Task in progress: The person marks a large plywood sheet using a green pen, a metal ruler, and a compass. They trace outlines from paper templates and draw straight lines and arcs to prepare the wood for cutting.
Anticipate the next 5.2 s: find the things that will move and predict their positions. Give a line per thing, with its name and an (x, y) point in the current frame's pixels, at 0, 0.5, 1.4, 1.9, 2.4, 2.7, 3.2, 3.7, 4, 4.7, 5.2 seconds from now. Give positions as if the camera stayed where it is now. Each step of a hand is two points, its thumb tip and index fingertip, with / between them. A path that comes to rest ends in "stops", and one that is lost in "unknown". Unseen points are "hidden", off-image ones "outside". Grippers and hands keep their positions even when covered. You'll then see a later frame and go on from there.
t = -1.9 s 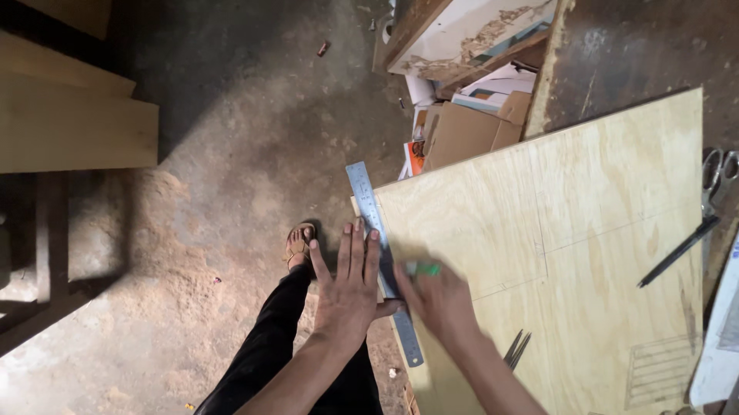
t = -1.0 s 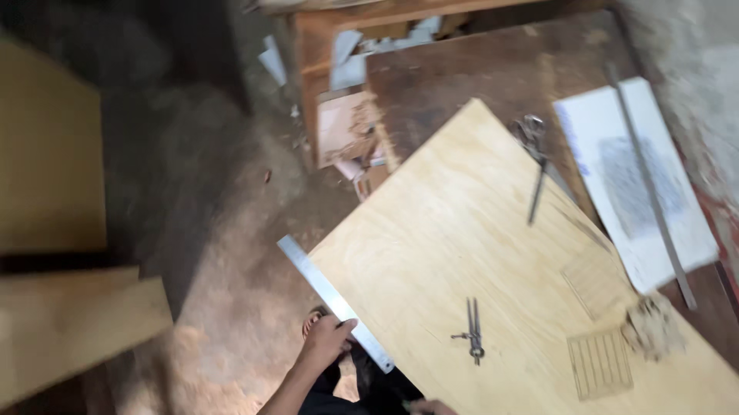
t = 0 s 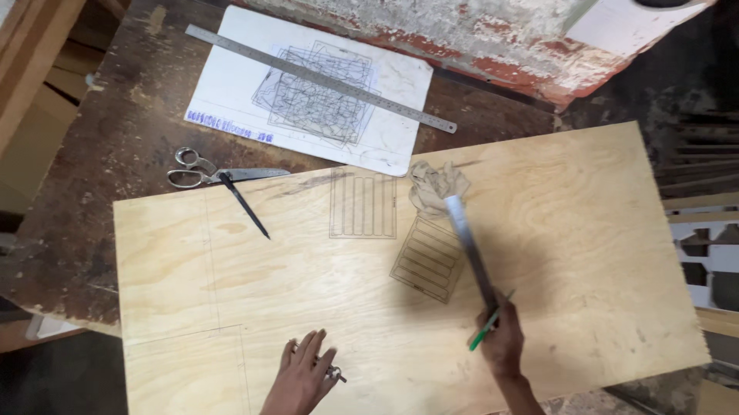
short metal ruler: (476, 265) (488, 223) stops
green pen: (491, 322) (450, 267) (267, 134) (323, 248) (329, 239) (327, 243) (381, 308) (351, 350) (372, 347) (372, 340) (372, 339)
metal compass divider: (327, 369) (272, 263) (152, 90) (215, 95) (215, 95) (215, 95) (215, 95) hidden hidden hidden hidden
clear template with uneven slots: (364, 205) (364, 205) (364, 205) (332, 210) (290, 209) (284, 209) (324, 257) (311, 319) (316, 330) (307, 328) (306, 324)
black pen: (245, 206) (245, 206) (242, 102) (296, 108) (296, 108) (296, 108) (296, 108) hidden hidden hidden hidden
left hand: (335, 376)/(335, 347) (276, 267)/(268, 266) (155, 99)/(156, 98) (207, 220)/(206, 198) (266, 238)/(254, 206) (287, 265)/(269, 217) (302, 269)/(304, 248) (285, 329)/(275, 292) (288, 373)/(289, 318) stops
right hand: (484, 314)/(493, 294) (437, 250)/(444, 234) (263, 118)/(263, 105) (315, 233)/(330, 212) (310, 240)/(320, 215) (310, 242)/(318, 219) (355, 291)/(368, 271) (335, 355)/(338, 322) (351, 356)/(352, 323) (354, 349)/(353, 319) (353, 350)/(353, 320)

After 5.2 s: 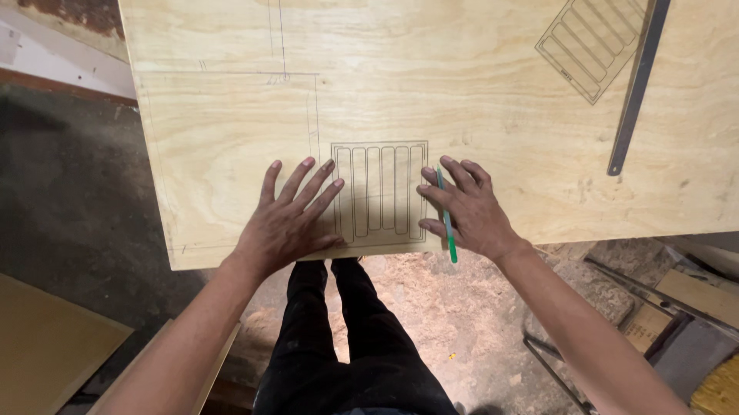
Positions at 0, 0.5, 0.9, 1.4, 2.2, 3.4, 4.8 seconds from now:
green pen: (446, 216) (440, 230) (449, 233) (511, 122) (452, 270) (441, 213) (402, 229)
clear template with uneven slots: (379, 194) (382, 206) (384, 215) (373, 191) (373, 191) (348, 188) (388, 165)
clear template with equal slots: (590, 44) (590, 44) (590, 44) (540, 47) (448, 188) (440, 189) (388, 164)
left hand: (341, 247)/(339, 183) (338, 263)/(331, 199) (346, 256)/(337, 195) (321, 256)/(312, 189) (318, 234)/(316, 168) (333, 230)/(357, 184) (344, 158)/(340, 143)
right hand: (419, 227)/(420, 191) (415, 243)/(413, 204) (424, 243)/(425, 207) (488, 119)/(514, 82) (429, 271)/(433, 240) (413, 227)/(412, 179) (387, 210)/(384, 194)

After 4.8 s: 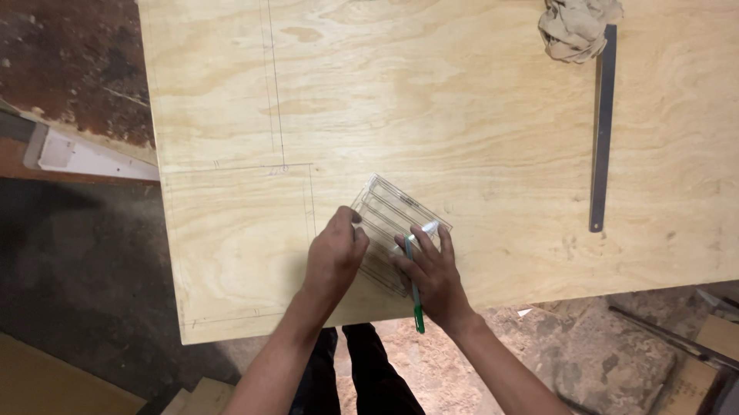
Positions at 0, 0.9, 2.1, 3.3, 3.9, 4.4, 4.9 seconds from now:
short metal ruler: (603, 128) (603, 128) (603, 128) (603, 128) (536, 203) (538, 203) (535, 197)
green pen: (415, 286) (442, 270) (461, 241) (446, 244) (524, 298) (553, 281) (455, 324)
clear template with uneven slots: (393, 234) (394, 221) (386, 214) (358, 224) (321, 258) (321, 258) (343, 268)
clear template with equal slots: (398, 228) (372, 205) (423, 226) (451, 221) (472, 214) (504, 210) (504, 210)
left hand: (359, 228)/(355, 215) (336, 221)/(330, 214) (381, 222)/(387, 194) (401, 263)/(393, 217) (449, 261)/(449, 220) (431, 291)/(410, 239) (361, 303)/(362, 267)
right hand: (400, 269)/(396, 256) (418, 260)/(435, 234) (450, 229)/(459, 211) (428, 242)/(442, 213) (514, 274)/(527, 258) (543, 264)/(552, 252) (439, 297)/(438, 282)

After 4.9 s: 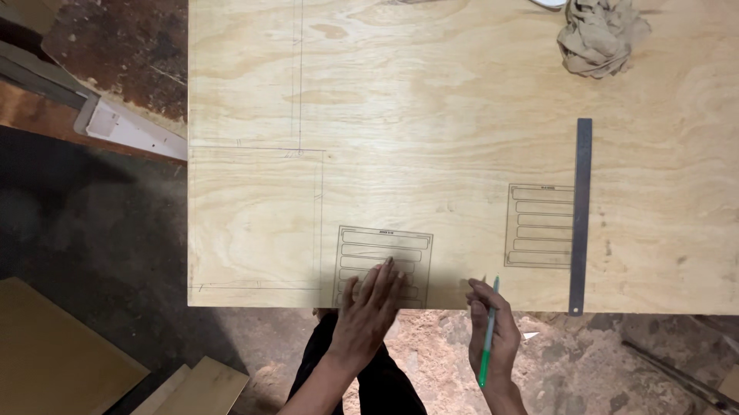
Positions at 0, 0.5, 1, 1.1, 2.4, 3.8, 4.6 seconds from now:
green pen: (488, 332) (428, 281) (432, 275) (432, 273) (442, 283) (431, 290) (430, 286)
clear template with uneven slots: (382, 271) (372, 272) (368, 261) (367, 260) (378, 267) stops
left hand: (393, 309)/(398, 272) (348, 310)/(344, 254) (334, 305)/(330, 244) (334, 305)/(330, 245) (337, 311)/(337, 251) (326, 302)/(327, 252) (326, 300)/(326, 249)
right hand: (473, 305)/(472, 291) (407, 289)/(404, 254) (412, 288)/(410, 249) (413, 287)/(412, 250) (418, 294)/(418, 257) (407, 302)/(414, 266) (409, 296)/(413, 263)

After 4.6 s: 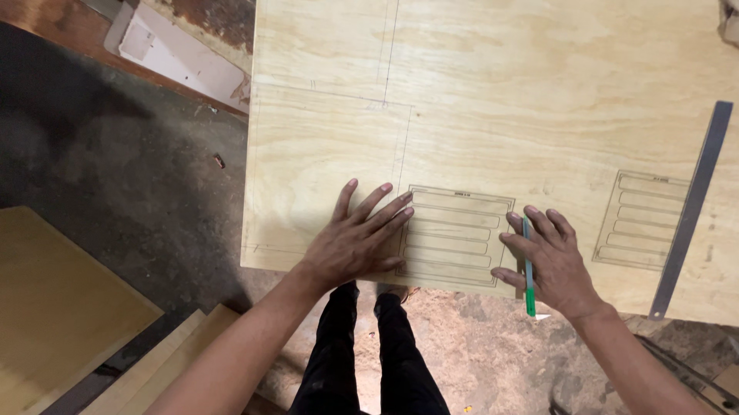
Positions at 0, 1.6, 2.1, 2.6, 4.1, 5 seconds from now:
green pen: (528, 266) (584, 154) stops
metal compass divider: hidden outside outside outside (553, 281) (551, 281)
clear template with uneven slots: (456, 235) (465, 221) stops
left hand: (405, 267)/(411, 210) (436, 210)/(430, 204) unknown
right hand: (494, 273)/(505, 237) (511, 23)/(510, 25) outside outside (556, 276)/(560, 265) (557, 277)/(566, 268)

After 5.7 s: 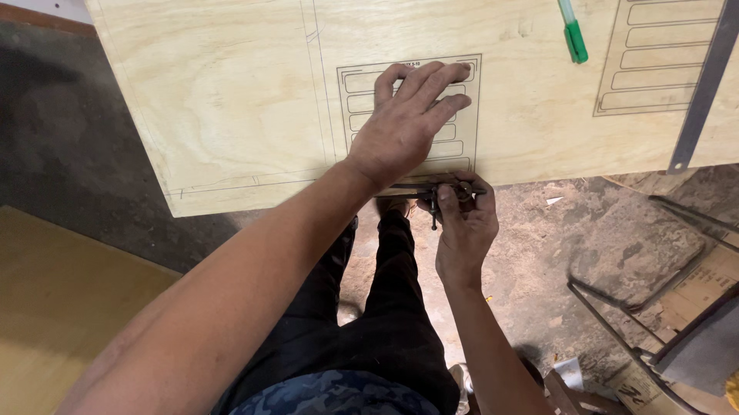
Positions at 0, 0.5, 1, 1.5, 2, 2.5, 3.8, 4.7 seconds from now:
metal compass divider: (433, 193) (436, 192) (478, 75) outside outside (356, 3) outside outside
clear template with uneven slots: (410, 120) (410, 120) (410, 120) (410, 120) (410, 120) (410, 120) (410, 120) (424, 137)
left hand: (417, 112)/(463, 100) (454, 119)/(460, 97) (463, 163)/(482, 147) (470, 148)/(479, 133) (467, 150)/(482, 132) (465, 146)/(481, 125) (453, 148)/(474, 129) (370, 191)/(375, 116)
right hand: (444, 188)/(456, 173) (447, 187)/(458, 172) (465, 69)/(479, 31) outside outside outside outside (474, 180)/(482, 122)

